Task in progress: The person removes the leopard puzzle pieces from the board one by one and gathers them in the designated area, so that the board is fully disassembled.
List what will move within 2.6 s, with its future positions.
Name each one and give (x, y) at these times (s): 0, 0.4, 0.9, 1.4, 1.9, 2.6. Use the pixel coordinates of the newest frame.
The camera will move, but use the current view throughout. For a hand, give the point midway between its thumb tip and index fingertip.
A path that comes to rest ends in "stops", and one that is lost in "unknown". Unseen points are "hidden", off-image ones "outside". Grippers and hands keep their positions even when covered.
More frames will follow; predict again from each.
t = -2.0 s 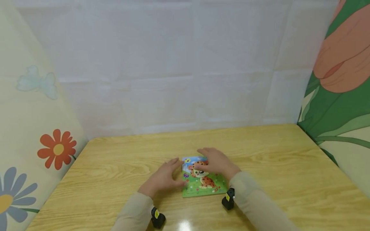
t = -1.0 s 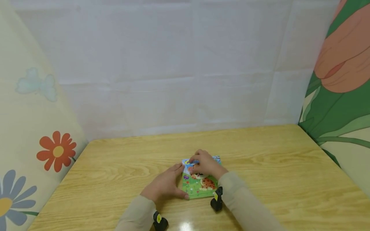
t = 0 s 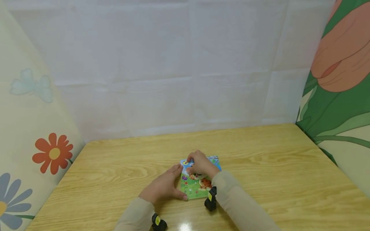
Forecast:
puzzle piece with bee and leopard ear: (188, 166) (188, 166) (189, 165) (190, 165) (192, 162) (211, 158)
right hand: (176, 166) (175, 165) (174, 164) (177, 160) (179, 157) (196, 153)

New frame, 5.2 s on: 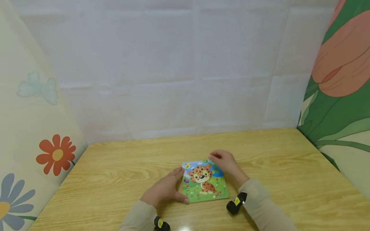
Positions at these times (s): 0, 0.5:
right hand: (197, 155) (189, 161)

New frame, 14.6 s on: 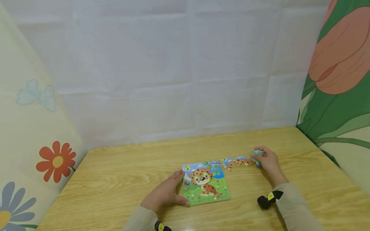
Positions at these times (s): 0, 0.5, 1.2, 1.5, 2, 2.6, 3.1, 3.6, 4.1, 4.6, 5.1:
right hand: (240, 150) (241, 152) (240, 154) (242, 150) (236, 143) (222, 146) (208, 153) (193, 164) (183, 174) (180, 178) (179, 180)

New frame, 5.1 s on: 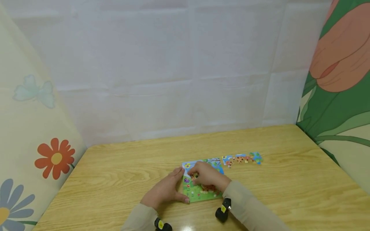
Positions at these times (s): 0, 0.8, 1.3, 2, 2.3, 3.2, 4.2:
puzzle piece with grass and purple flower: (191, 180) (191, 179) (191, 179) (196, 172) (201, 170) (221, 168) (230, 171)
right hand: (178, 178) (178, 177) (178, 176) (183, 169) (188, 166) (208, 163) (218, 166)

